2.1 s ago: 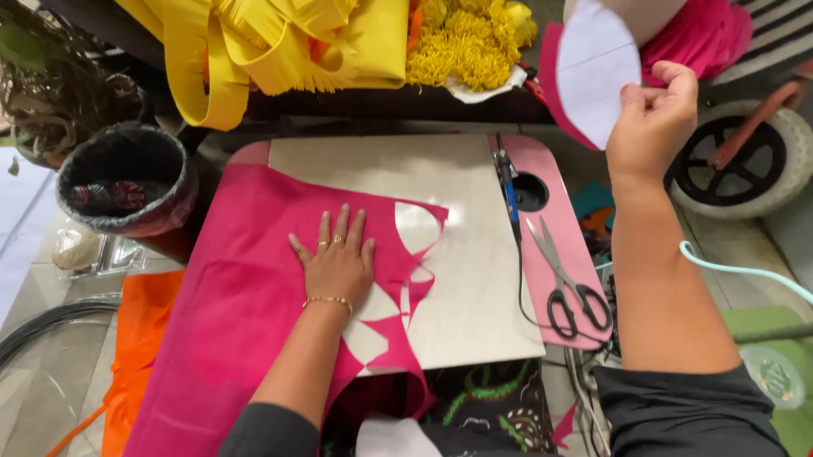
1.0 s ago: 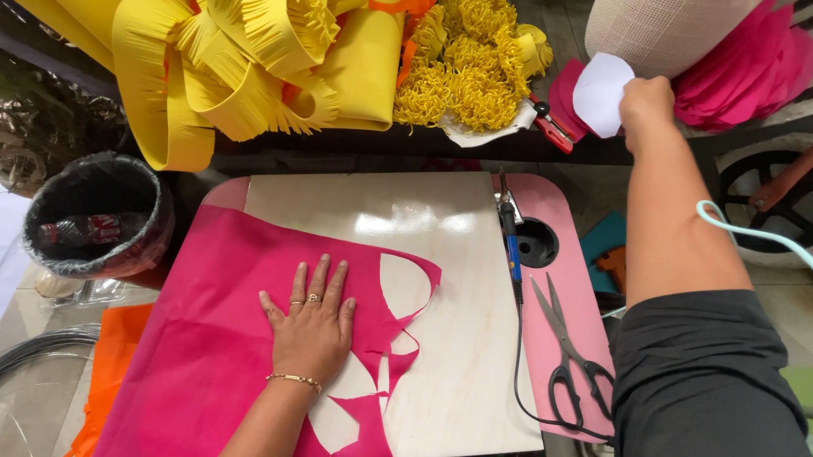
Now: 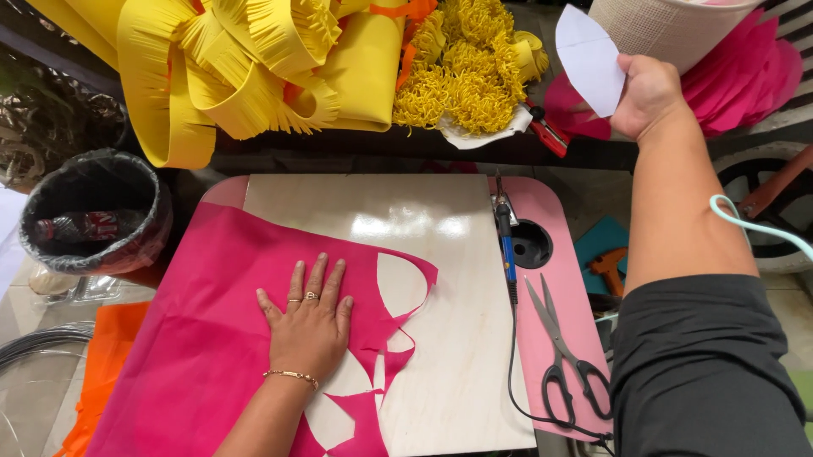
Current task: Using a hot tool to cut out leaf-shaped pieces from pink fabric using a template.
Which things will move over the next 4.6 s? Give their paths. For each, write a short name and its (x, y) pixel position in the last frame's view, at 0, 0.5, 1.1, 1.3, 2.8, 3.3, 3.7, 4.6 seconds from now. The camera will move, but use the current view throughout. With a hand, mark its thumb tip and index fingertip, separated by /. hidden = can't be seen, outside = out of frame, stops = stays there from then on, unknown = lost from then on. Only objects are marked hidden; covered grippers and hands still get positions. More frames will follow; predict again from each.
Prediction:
white paper leaf template: (589, 58) (634, 39) (610, 62) (591, 87) (426, 273) (460, 308) (347, 314) (347, 316)
pink fabric leaf cutout: (581, 109) (601, 102) (601, 102) (601, 102) hidden hidden hidden hidden
large pink fabric sheet: (239, 328) (239, 328) (239, 328) (239, 328) (237, 350) (234, 367) (228, 366) (224, 366)
left hand: (350, 299)/(341, 262) (361, 297)/(348, 258) (407, 289)/(395, 240) (396, 298)/(383, 248) (320, 438)/(318, 379) (307, 408)/(307, 365) (316, 347)/(309, 306) (313, 346)/(328, 317)
right hand: (620, 58)/(601, 54) (668, 36)/(662, 32) (635, 72)/(622, 86) (618, 75)/(610, 90) (432, 317)/(451, 282) (468, 344)/(482, 313) (366, 337)/(371, 309) (381, 365)/(386, 339)

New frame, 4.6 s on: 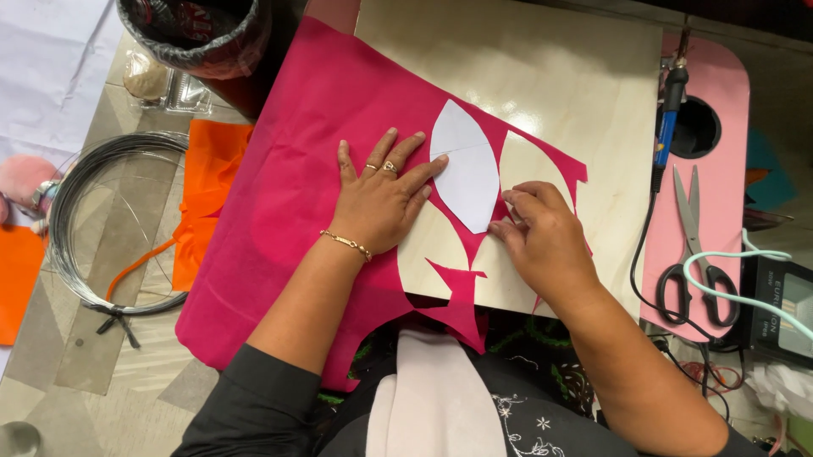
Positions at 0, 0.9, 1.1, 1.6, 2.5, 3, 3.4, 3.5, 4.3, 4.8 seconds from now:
blue soldering iron: (668, 117) (668, 117) (668, 117) (668, 117) (668, 117) (668, 117) (668, 117) (668, 117) (675, 101) (691, 146)
left hand: (426, 188)/(443, 163) (460, 188)/(459, 140) (459, 189)/(459, 141) (441, 158)/(453, 129) (451, 174)/(460, 137) (455, 179)/(460, 138) (457, 190)/(459, 138) (460, 190)/(459, 137) (463, 212)/(449, 137) (464, 214)/(453, 132)
right hand: (496, 221)/(506, 197) (497, 230)/(493, 202) (496, 230)/(490, 205) (495, 231)/(490, 205) (497, 231)/(488, 209) (495, 231)/(489, 209) (620, 169)/(622, 156) (671, 156)/(671, 146) (691, 141)/(672, 133) (654, 139)/(693, 145)

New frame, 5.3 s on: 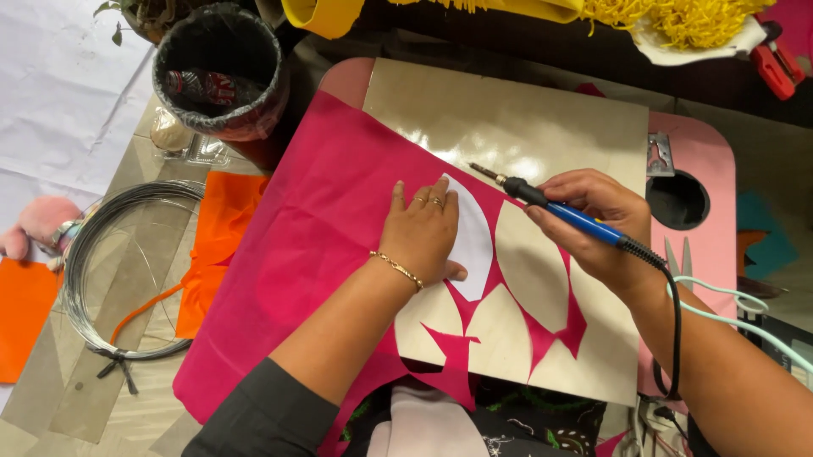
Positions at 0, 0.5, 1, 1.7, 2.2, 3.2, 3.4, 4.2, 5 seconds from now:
blue soldering iron: (559, 212) (536, 198) (527, 201) (527, 198) (531, 198) (544, 211) (546, 212) (553, 224) (558, 240)
right hand: (528, 211)/(544, 194) (512, 203)/(519, 193) (507, 205)/(512, 196) (509, 203)/(514, 196) (514, 204)/(517, 198) (529, 216)/(532, 209) (530, 217)/(534, 212) (535, 226)/(540, 221) (540, 241)/(544, 234)

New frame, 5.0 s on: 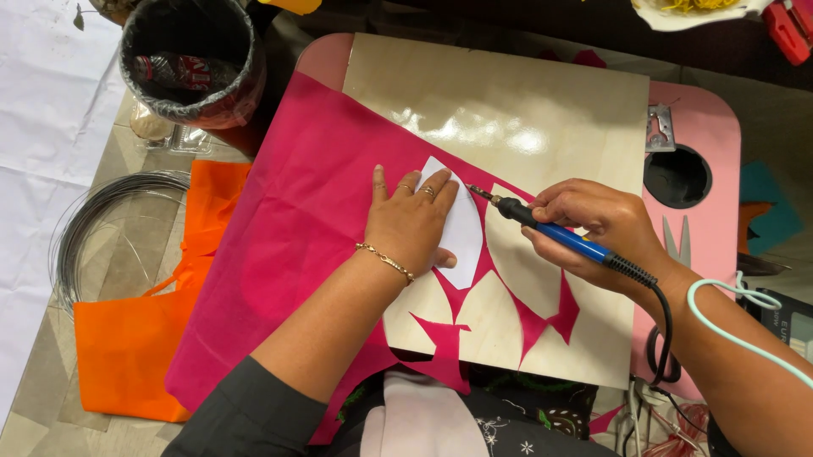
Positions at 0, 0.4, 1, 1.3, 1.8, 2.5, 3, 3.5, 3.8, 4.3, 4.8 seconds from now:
blue soldering iron: (547, 228) (550, 238) (549, 251) (547, 257) (549, 269) (551, 283) (547, 289) (547, 290) (544, 293) (540, 307) (532, 322)
left hand: (450, 263)/(453, 185) (450, 263)/(458, 190) (451, 259)/(462, 192) (450, 260)/(466, 199) (451, 260)/(467, 200) (450, 260)/(466, 205) (463, 276)/(469, 210) stops
right hand: (530, 229)/(534, 221) (531, 238)/(537, 232) (529, 250)/(536, 242) (529, 256)/(536, 248) (531, 266)/(540, 257) (532, 276)/(542, 272) (528, 280)/(539, 276) (529, 282)/(539, 279) (529, 286)/(539, 283) (525, 297)/(535, 296) (518, 308)/(526, 308)

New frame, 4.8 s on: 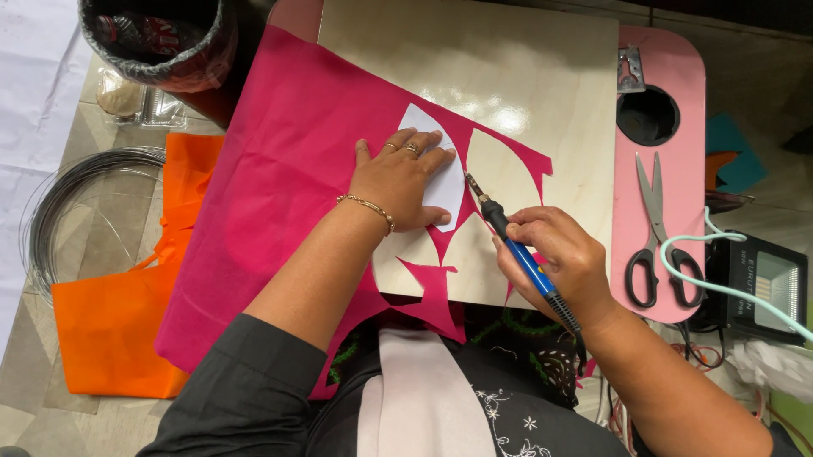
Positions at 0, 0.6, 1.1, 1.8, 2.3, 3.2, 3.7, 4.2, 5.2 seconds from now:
blue soldering iron: (514, 248) (513, 257) (511, 261) (504, 267) (499, 276) (493, 288) (498, 293) (553, 257) (507, 274)
left hand: (447, 219)/(448, 157) (447, 218)/(449, 159) (445, 219)/(450, 176) (448, 213)/(447, 179) (447, 214)/(446, 179) (448, 214)/(446, 180) (449, 215)/(448, 179) (450, 215)/(453, 177) (451, 215)/(455, 174)
right hand: (500, 236)/(509, 234) (501, 246)/(509, 248) (497, 252)/(506, 252) (492, 255)/(501, 260) (488, 264)/(499, 268) (482, 276)/(492, 281) (483, 280)/(498, 287) (528, 244)/(546, 233) (490, 255)/(508, 266)

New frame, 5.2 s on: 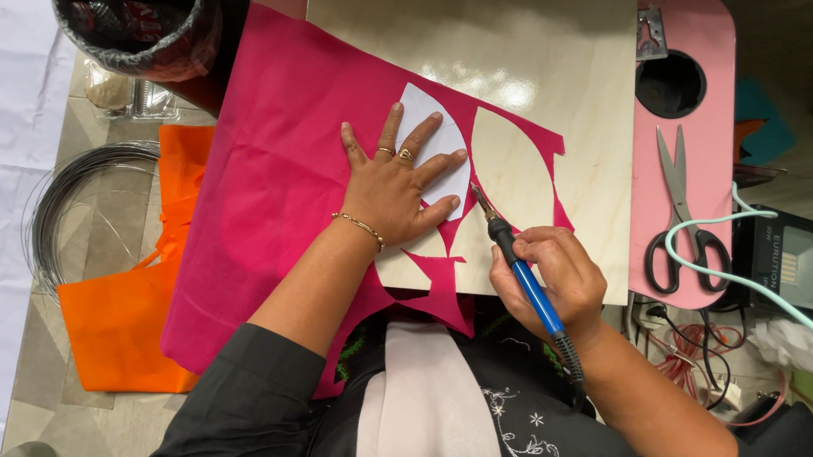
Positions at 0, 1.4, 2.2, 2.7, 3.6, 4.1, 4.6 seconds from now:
large pink fabric sheet: (299, 178) (299, 178) (299, 178) (299, 178) (299, 178) (296, 192) (294, 204)
blue soldering iron: (517, 265) (503, 287) (499, 307) (496, 315) (532, 205) (550, 140) (528, 98)
right hand: (499, 245)/(518, 257) (487, 262)/(501, 276) (482, 280)/(497, 295) (478, 290)/(492, 302) (493, 185)/(520, 171) (508, 148)/(543, 110) (498, 76)/(500, 67)

